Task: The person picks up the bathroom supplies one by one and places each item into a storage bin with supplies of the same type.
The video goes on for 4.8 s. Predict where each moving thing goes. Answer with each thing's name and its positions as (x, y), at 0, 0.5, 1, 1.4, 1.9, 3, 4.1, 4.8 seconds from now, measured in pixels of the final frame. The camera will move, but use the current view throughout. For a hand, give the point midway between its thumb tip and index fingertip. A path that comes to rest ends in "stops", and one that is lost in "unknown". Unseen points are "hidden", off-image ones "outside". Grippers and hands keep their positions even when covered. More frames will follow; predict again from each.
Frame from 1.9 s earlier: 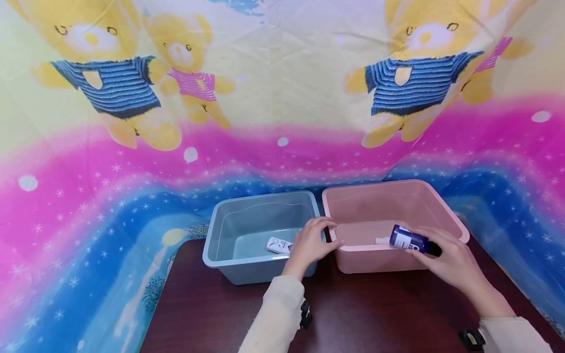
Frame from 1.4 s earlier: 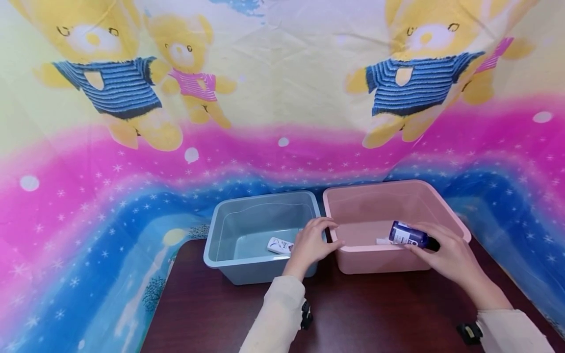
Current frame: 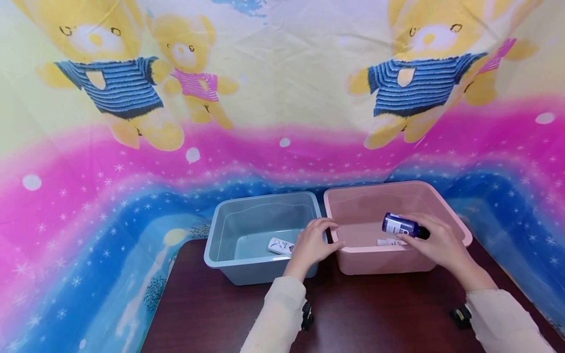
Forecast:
right hand: (405, 229) (404, 225) (401, 221) (402, 218) (399, 217) (397, 217) (403, 216) (407, 217)

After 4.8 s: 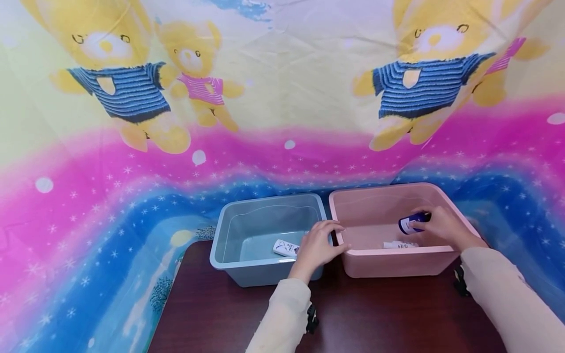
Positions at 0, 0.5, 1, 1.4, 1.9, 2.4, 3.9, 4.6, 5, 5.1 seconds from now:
dark blue bottle with white label: (414, 223) (414, 222) (415, 224) (417, 241) stops
right hand: (414, 220) (414, 219) (415, 220) (418, 214) (419, 212) (417, 213) (418, 224) (412, 231) (410, 237) (410, 239)

